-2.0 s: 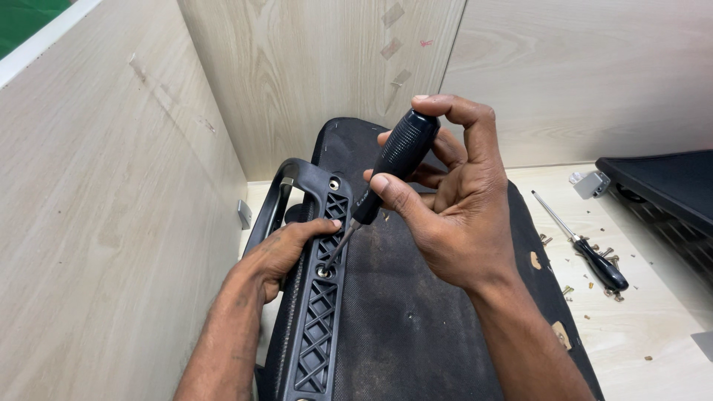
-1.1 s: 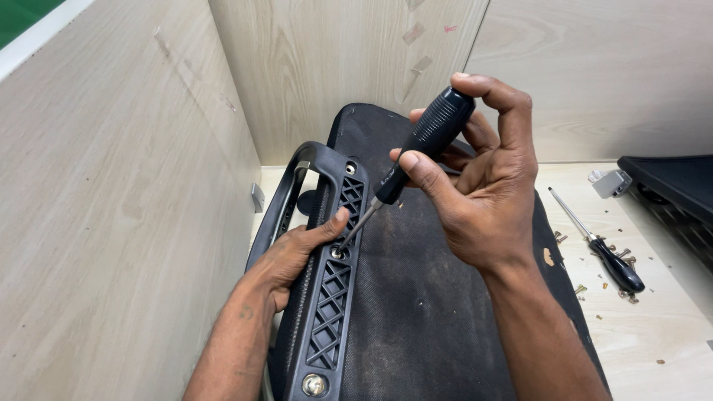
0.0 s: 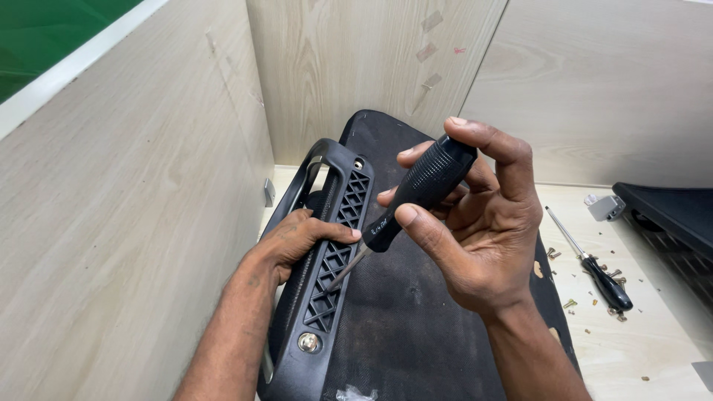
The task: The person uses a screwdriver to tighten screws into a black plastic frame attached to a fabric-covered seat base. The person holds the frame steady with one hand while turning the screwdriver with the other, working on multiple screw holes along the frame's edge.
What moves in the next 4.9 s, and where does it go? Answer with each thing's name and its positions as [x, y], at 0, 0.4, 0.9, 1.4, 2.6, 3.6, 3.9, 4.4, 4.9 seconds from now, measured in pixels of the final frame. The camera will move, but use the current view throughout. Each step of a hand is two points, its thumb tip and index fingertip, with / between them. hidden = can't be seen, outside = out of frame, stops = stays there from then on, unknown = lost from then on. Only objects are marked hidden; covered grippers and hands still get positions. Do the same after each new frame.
black-handled screwdriver: [410, 200] [404, 212] [412, 236] [422, 250] [414, 261] [402, 272] [382, 288] [379, 290] [374, 291]
right hand: [405, 209]/[453, 134] [398, 218]/[449, 147] [410, 239]/[473, 150] [417, 255]/[490, 169] [413, 266]/[486, 182] [440, 277]/[477, 186] [406, 290]/[451, 209] [401, 296]/[440, 222] [390, 291]/[430, 205]

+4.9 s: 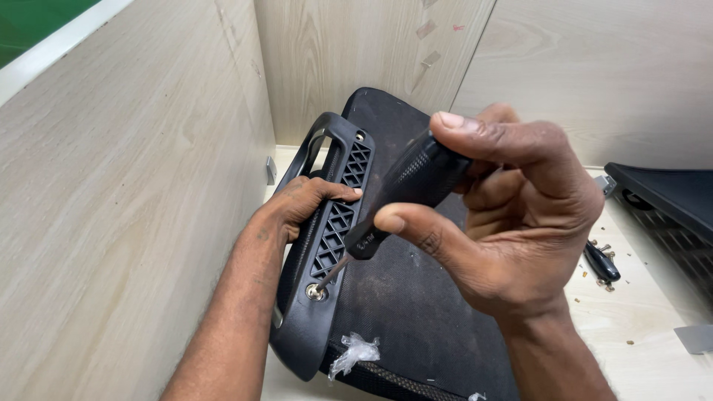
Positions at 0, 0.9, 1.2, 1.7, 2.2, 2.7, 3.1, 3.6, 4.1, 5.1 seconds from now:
black-handled screwdriver: [396, 206] [399, 198] [400, 201] [400, 188] [399, 189] [399, 187] [399, 196] [388, 198] [369, 176] [386, 193]
black plastic armrest frame: [335, 214] [337, 213] [337, 210] [336, 212] [336, 212] [337, 211] [336, 214] [329, 218] [317, 229] [330, 225]
left hand: [353, 194]/[350, 201] [355, 191]/[349, 202] [355, 191]/[350, 200] [355, 190]/[352, 201] [355, 189]/[351, 201] [358, 191]/[353, 201] [356, 192]/[354, 199] [355, 170]/[357, 191] [352, 168]/[359, 187] [356, 158]/[359, 176]
right hand: [408, 209]/[447, 122] [412, 203]/[442, 127] [420, 222]/[447, 122] [428, 227]/[453, 117] [423, 217]/[452, 125] [421, 207]/[443, 111] [435, 226]/[447, 125] [429, 233]/[409, 139] [386, 200]/[375, 120] [383, 168]/[386, 140]

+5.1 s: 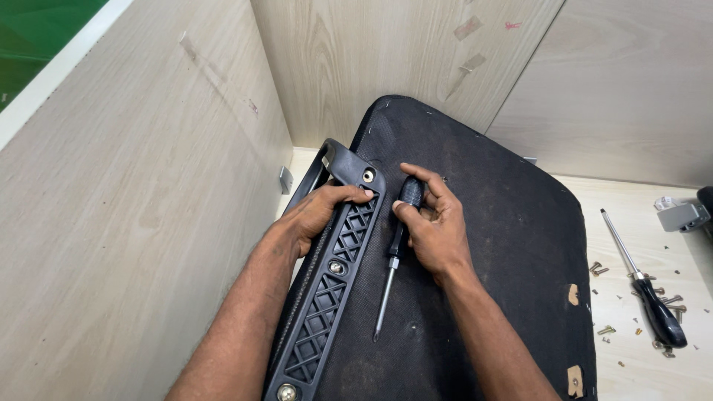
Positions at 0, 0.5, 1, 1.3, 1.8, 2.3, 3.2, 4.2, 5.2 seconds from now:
black-handled screwdriver: [400, 236] [401, 245] [400, 254] [399, 249] [403, 242] [439, 344] outside outside outside
left hand: [368, 194]/[372, 208] [365, 197]/[358, 192] [364, 227]/[357, 245] [363, 243]/[359, 258] [354, 258]/[358, 262] [355, 259]/[357, 263] [350, 260]/[355, 264] [354, 259]/[359, 265] [354, 261]/[363, 264]
right hand: [399, 207]/[406, 170] [389, 220]/[382, 171] [390, 220]/[401, 170] [391, 221]/[428, 172] [404, 215]/[438, 170] [431, 347]/[562, 260] outside outside outside/[460, 349]

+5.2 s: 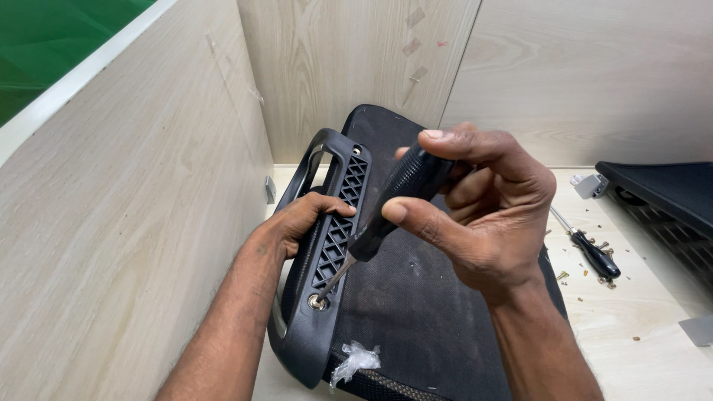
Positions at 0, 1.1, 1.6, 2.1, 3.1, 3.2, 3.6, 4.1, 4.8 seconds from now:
black-handled screwdriver: [390, 209] [386, 200] [382, 203] [387, 211] [380, 199] [375, 198] [378, 202] [371, 190] [378, 193]
right hand: [403, 205]/[427, 141] [426, 209]/[425, 103] [398, 219]/[415, 140] [391, 226]/[419, 139] [400, 220]/[410, 122] [417, 224]/[416, 118] [388, 207]/[407, 121] [403, 193]/[407, 98] [404, 197]/[413, 107]

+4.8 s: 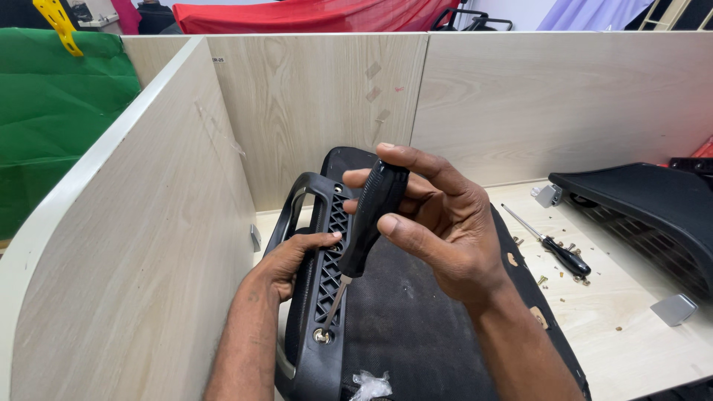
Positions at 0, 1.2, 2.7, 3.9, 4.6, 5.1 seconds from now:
right hand: [388, 227]/[385, 155] [407, 244]/[396, 166] [390, 237]/[388, 161] [405, 248]/[396, 160] [402, 245]/[390, 160] [391, 246]/[388, 171]

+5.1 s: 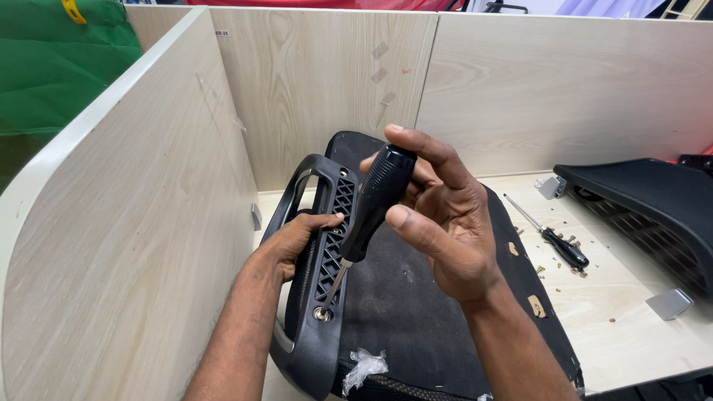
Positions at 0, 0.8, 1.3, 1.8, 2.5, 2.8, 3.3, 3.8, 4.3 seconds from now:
right hand: [394, 223]/[395, 145] [400, 224]/[398, 132] [378, 217]/[394, 143] [394, 214]/[394, 135] [385, 222]/[393, 137] [394, 229]/[394, 146] [373, 225]/[396, 145] [397, 224]/[398, 138] [401, 232]/[406, 146]

